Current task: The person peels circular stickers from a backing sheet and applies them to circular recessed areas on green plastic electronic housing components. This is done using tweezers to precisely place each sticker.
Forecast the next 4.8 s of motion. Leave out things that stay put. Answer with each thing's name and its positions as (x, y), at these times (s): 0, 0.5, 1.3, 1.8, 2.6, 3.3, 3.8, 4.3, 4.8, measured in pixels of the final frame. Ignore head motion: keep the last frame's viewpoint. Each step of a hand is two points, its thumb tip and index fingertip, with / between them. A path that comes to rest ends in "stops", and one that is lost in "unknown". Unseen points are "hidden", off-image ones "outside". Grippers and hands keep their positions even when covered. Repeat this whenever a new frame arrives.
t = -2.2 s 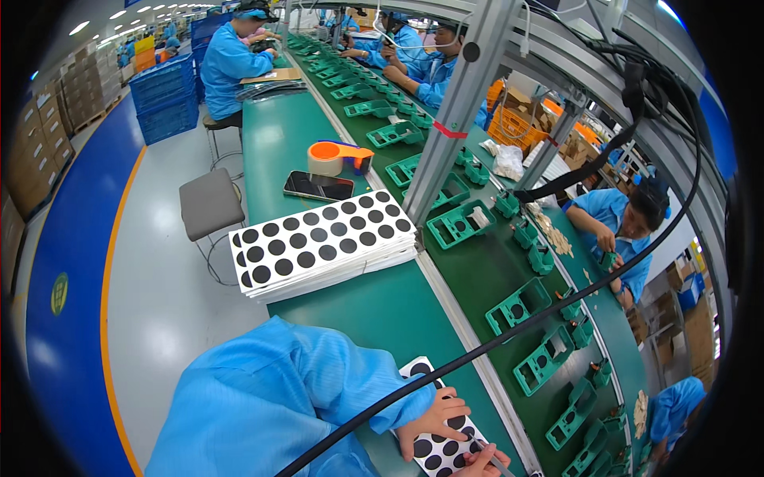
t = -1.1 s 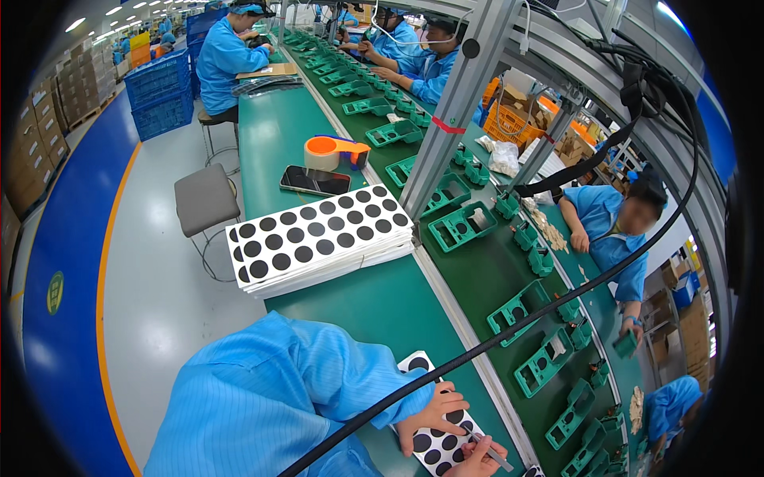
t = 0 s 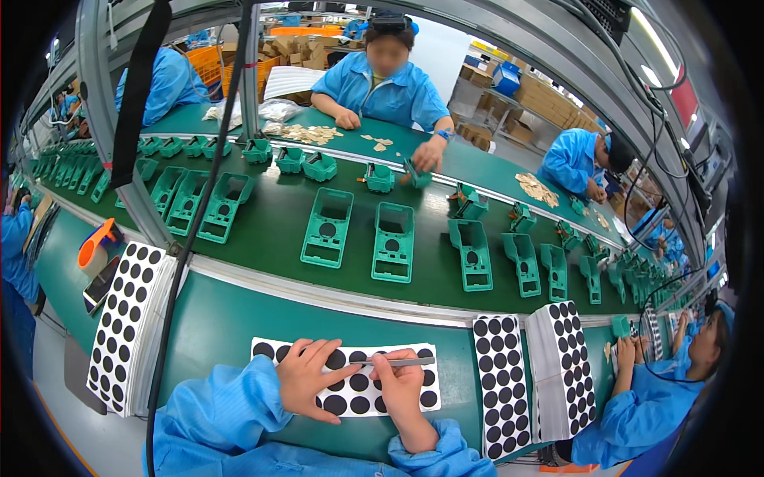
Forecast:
metal tweezers: (396, 363) (391, 362) (384, 362) (384, 362) (377, 362) (382, 367) (392, 363) (390, 359) (395, 356)
left hand: (340, 421)/(356, 368) (335, 421)/(352, 368) (329, 422)/(345, 370) (328, 422)/(345, 370) (318, 421)/(339, 367) (317, 424)/(339, 368) (330, 423)/(348, 366) (325, 424)/(343, 364) (313, 403)/(322, 349)
right hand: (377, 358)/(384, 358) (369, 358)/(376, 358) (361, 358)/(366, 360) (361, 358)/(366, 360) (352, 358)/(358, 359) (350, 360)/(357, 361) (369, 359)/(378, 359) (370, 354)/(379, 353) (377, 347)/(385, 349)

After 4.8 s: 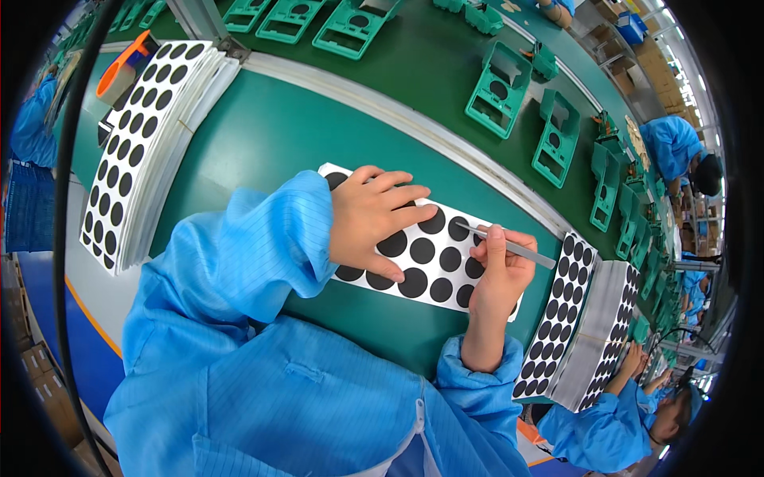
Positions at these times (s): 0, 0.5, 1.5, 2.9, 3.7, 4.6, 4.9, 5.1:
metal tweezers: (510, 247) (496, 238) (477, 253) (485, 230) (492, 222) (421, 196) (414, 193) (411, 192)
green plastic housing: (356, 23) (356, 23) (356, 23) (323, 1) (339, 78) (318, 127) (313, 124) (309, 122)
black ring sticker: (431, 219) (431, 219) (422, 225) (418, 214) (437, 200) (344, 156) (337, 152) (333, 149)
left hand: (395, 272)/(431, 207) (414, 247)/(431, 224) (415, 231)/(426, 210) (339, 9)/outside (316, 99)/(341, 75) (323, 201)/(345, 128) (318, 199)/(338, 132) (316, 197)/(334, 133)
right hand: (495, 228)/(500, 232) (472, 220)/(484, 223) (448, 233)/(461, 237) (475, 214)/(478, 222) (494, 208)/(492, 218) (402, 174)/(421, 184) (394, 171)/(414, 181) (390, 172)/(410, 178)

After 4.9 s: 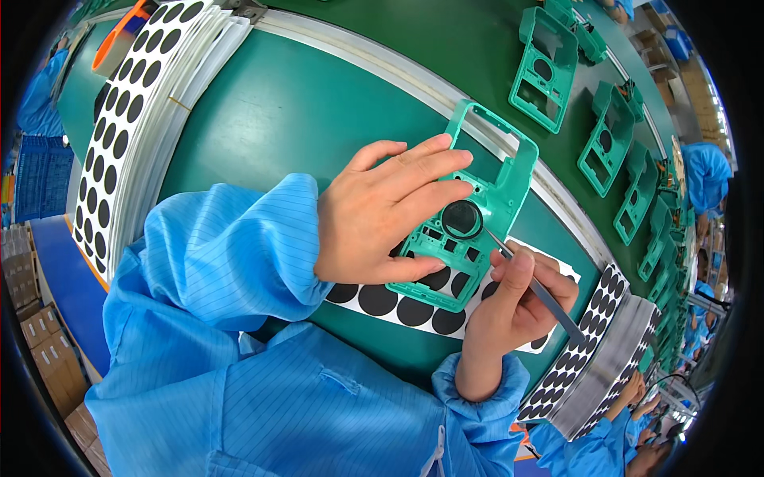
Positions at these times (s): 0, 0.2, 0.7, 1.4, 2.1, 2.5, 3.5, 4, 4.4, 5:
metal tweezers: (537, 289) (535, 287) (526, 277) (511, 269) (557, 280) (530, 265) (481, 239) (467, 254) (506, 292) (488, 236)
green plastic housing: (464, 212) (461, 210) (451, 201) (434, 193) (433, 175) (460, 4) (464, 12) stops
black ring sticker: (462, 219) (459, 216) (448, 207) (433, 200) (431, 179) (459, 4) (463, 12) stops
black ring sticker: hidden hidden hidden hidden hidden (406, 203) (402, 196) (402, 204) (414, 231) (410, 211)
left hand: (421, 258)/(464, 189) (419, 257)/(459, 189) (412, 253)/(432, 206) (401, 246)/(425, 202) (398, 207)/(440, 181) (423, 15)/(468, 9) (392, 208)/(407, 198) (393, 215)/(412, 190) (372, 235)/(403, 195) outside
right hand: (523, 258)/(536, 268) (518, 258)/(534, 266) (505, 247)/(525, 255) (488, 232)/(504, 244) (553, 256)/(558, 259) (524, 242)/(533, 248) (447, 211)/(467, 219) (433, 224)/(450, 231) (489, 268)/(510, 275) (480, 218)/(490, 231)

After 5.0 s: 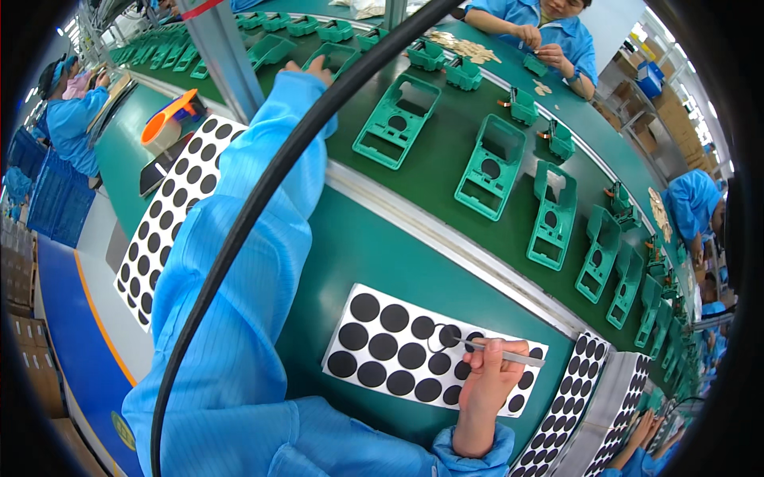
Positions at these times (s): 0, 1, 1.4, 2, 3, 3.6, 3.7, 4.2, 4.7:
metal tweezers: (501, 353) (526, 342) (509, 352) (475, 354) (462, 346) (455, 338) (453, 336) (442, 341) (444, 339)
green plastic housing: (328, 63) (398, 287) (412, 305) (402, 297) (390, 285) (391, 282) (388, 281) (392, 277) (403, 292)
black ring sticker: (442, 339) (504, 321) (451, 313) (417, 304) (403, 295) (400, 290) (398, 289) (400, 286) (394, 292)
left hand: (329, 72)/(321, 55) (394, 283)/(424, 254) (381, 313)/(407, 286) (388, 335)/(413, 284) (377, 326)/(397, 278) (376, 325)/(391, 287) (376, 324)/(391, 286) (373, 322)/(392, 285) (355, 326)/(396, 297)
right hand: (495, 341)/(502, 348) (537, 334)/(534, 334) (508, 336)/(508, 342) (457, 334)/(478, 339) (441, 324)/(462, 328) (437, 314)/(449, 320) (434, 313)/(447, 319) (419, 312)/(431, 315) (428, 326)/(443, 325)

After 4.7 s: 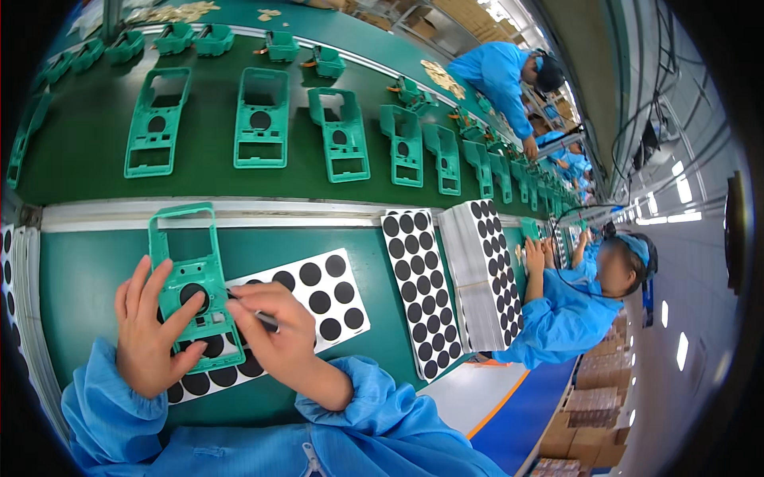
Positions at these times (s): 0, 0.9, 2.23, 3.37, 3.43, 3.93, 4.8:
metal tweezers: (257, 312) (301, 287) hidden hidden hidden hidden (220, 302)
green plastic housing: (195, 293) (179, 279) (94, 119) stops
black ring sticker: (193, 298) (177, 284) (94, 119) stops
left hand: (191, 349)/(194, 302) (154, 327)/(177, 293) outside/(554, 411) (218, 305)/(237, 305) (217, 307)/(236, 305) (211, 309)/(229, 306) (201, 309)/(217, 306)
right hand: (235, 310)/(244, 301) (270, 283)/(277, 280) unknown

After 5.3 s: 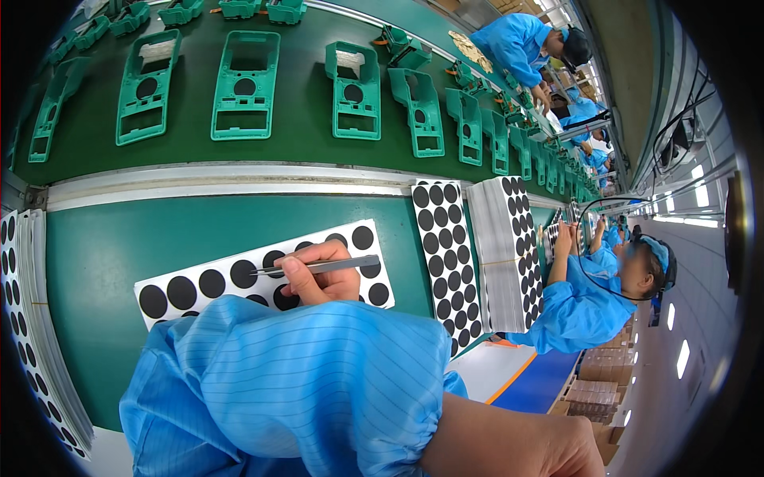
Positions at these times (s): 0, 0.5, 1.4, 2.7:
metal tweezers: (319, 266) (303, 267) (277, 269) (271, 268)
left hand: (262, 273)/(282, 268) (255, 272)/(272, 266) (246, 279)/(264, 273) unknown

